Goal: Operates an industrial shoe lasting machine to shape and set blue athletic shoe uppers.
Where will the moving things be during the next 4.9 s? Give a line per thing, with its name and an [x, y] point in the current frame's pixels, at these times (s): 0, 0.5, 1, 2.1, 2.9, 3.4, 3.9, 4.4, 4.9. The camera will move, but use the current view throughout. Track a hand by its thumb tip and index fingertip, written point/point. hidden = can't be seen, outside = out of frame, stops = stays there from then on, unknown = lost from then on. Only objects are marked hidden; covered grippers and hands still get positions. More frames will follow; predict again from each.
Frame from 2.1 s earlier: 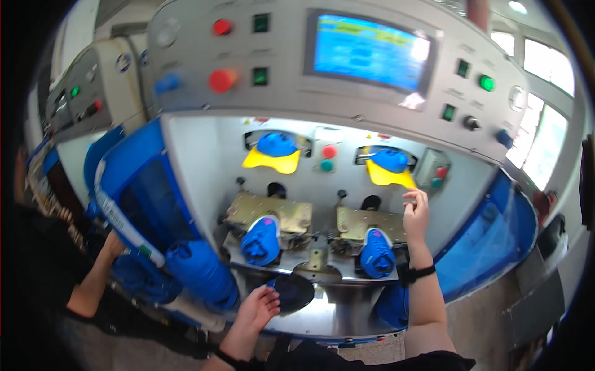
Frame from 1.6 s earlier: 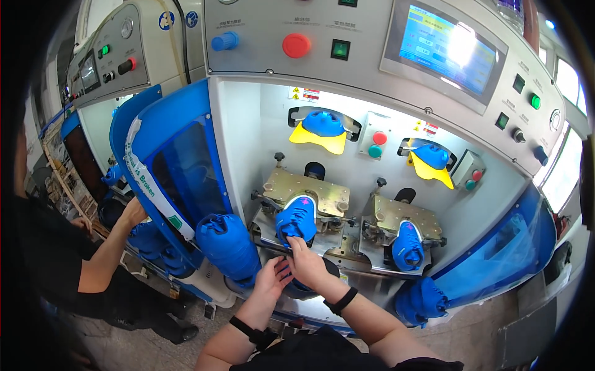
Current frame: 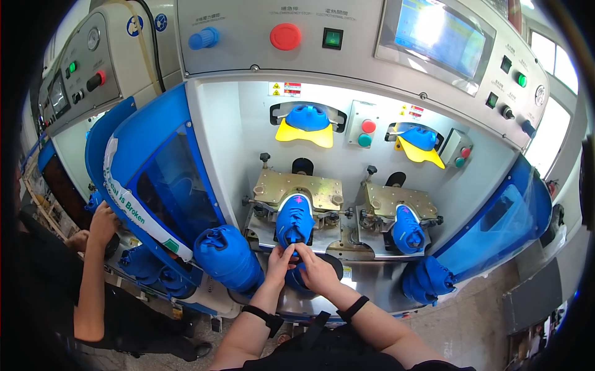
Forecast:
blue shoe upper: [294, 222] [293, 222] [293, 221] [302, 230] [206, 243] [217, 240] stops
blue shoe upper: [307, 118] [307, 118] [307, 118] [307, 118] [307, 118] [307, 118] [298, 124] [300, 234] [299, 215]
left hand: [291, 245]/[291, 246] [290, 246]/[289, 246] [287, 245]/[285, 244] [296, 250]/[298, 242] [259, 264]/[263, 262] [273, 271]/[272, 256] [300, 266]/[305, 263] [292, 259]/[298, 253] [280, 239]/[291, 233]
right hand: [303, 271]/[298, 245] [303, 272]/[297, 246] [303, 273]/[297, 246] [327, 227]/[313, 226] [208, 256]/[202, 235] [278, 158]/[278, 148] [302, 128]/[310, 119] [301, 268]/[301, 258] [284, 242]/[285, 228]

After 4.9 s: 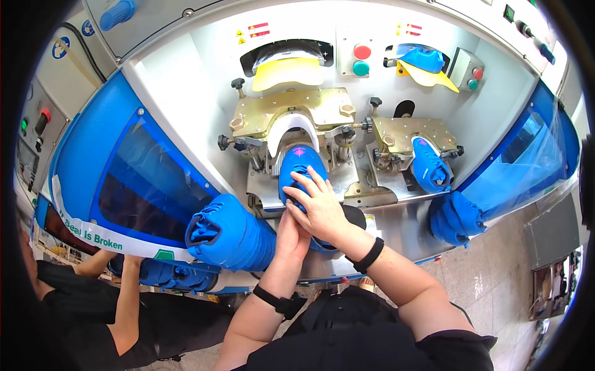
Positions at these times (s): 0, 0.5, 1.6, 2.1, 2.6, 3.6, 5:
blue shoe upper: [342, 225] [342, 225] [342, 225] [342, 225] [331, 230] [299, 79] [284, 57]
left hand: [287, 202]/[298, 192] [284, 198]/[295, 189] [283, 200]/[296, 199] [280, 205]/[293, 205] [303, 230]/[322, 248] [290, 205]/[299, 193] [385, 218]/[388, 221]
right hand: [291, 207]/[288, 190] [286, 200]/[283, 188] [285, 199]/[290, 170] [295, 206]/[298, 179] [341, 229]/[339, 230] [318, 104]/[320, 85] [421, 277]/[421, 274]

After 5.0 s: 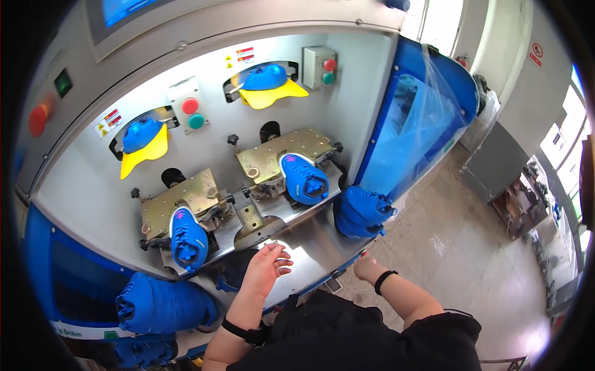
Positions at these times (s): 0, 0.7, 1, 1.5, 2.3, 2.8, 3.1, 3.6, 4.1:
blue shoe upper: [304, 179] [331, 233] [315, 233] [246, 283] [129, 308] stops
blue shoe upper: [265, 78] [265, 78] [265, 78] [265, 78] [265, 78] [265, 78] [265, 78] [272, 77] [298, 191]
blue shoe upper: [236, 271] [236, 271] [236, 271] [236, 271] [236, 271] [237, 271] [254, 282] [298, 272] [332, 246]
left hand: [277, 248]/[283, 248] [293, 257]/[295, 258] [277, 269]/[279, 269] [248, 288]/[251, 287] [235, 289]/[239, 287] [240, 283]/[241, 283] [256, 291]/[245, 280] [263, 254]/[276, 252] [308, 217]/[317, 215]
right hand: [360, 275]/[360, 272] [324, 239]/[330, 218] [325, 256]/[321, 231] [277, 292]/[272, 281] [146, 300]/[126, 283] [257, 280]/[248, 269] [261, 279]/[255, 276] [276, 78]/[282, 71] [326, 225]/[324, 217]

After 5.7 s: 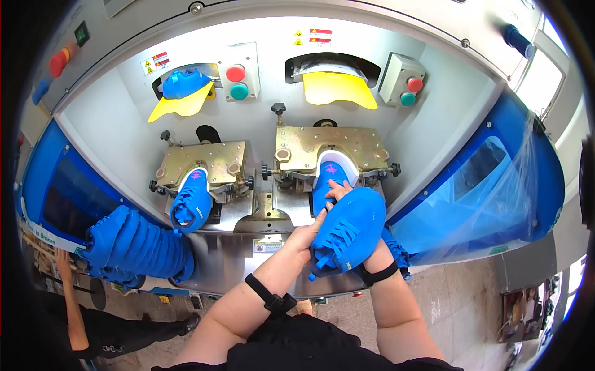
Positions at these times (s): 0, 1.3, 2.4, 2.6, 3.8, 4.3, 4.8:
blue shoe upper: [329, 185] [333, 198] stops
blue shoe upper: [349, 229] [299, 144] [329, 70] stops
left hand: [323, 209]/[334, 225] [236, 202]/[259, 201] [209, 244]/[218, 247] [190, 238]/[205, 241] [181, 219]/[192, 221] [171, 239]/[191, 243] [114, 252]/[85, 241]
right hand: [331, 203]/[331, 197] [310, 203]/[317, 194] [392, 140]/[390, 131] [292, 249]/[283, 249] [278, 282]/[273, 268] [273, 282]/[268, 270] [211, 260]/[213, 260]

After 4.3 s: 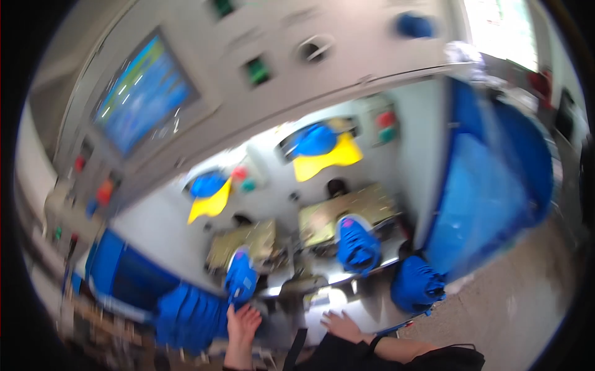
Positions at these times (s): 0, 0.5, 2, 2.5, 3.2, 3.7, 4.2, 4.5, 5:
left hand: [230, 303]/[249, 305] [179, 313]/[153, 305] unknown
right hand: [330, 329]/[324, 319] [270, 318]/[274, 318] unknown

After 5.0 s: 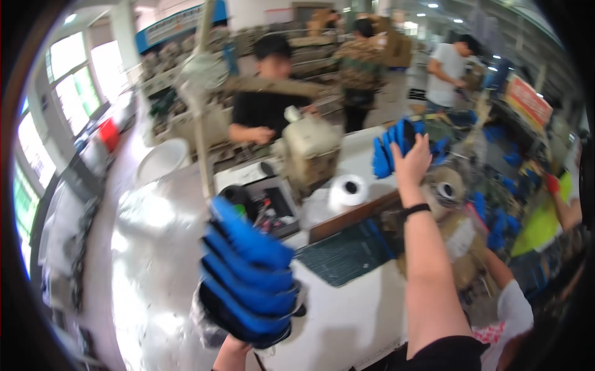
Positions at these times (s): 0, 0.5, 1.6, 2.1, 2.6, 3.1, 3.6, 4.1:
stack of blue shoe uppers: [247, 274] [284, 286] [422, 135] [383, 171] [383, 171] hidden hidden hidden
left hand: [251, 331]/[260, 315] [279, 310]/[272, 303] [302, 334]/[291, 315] [284, 347]/[278, 332] outside outside unknown
right hand: [390, 143]/[407, 137] [284, 274]/[286, 261] [408, 145]/[426, 144] [365, 269]/[369, 264] outside unknown

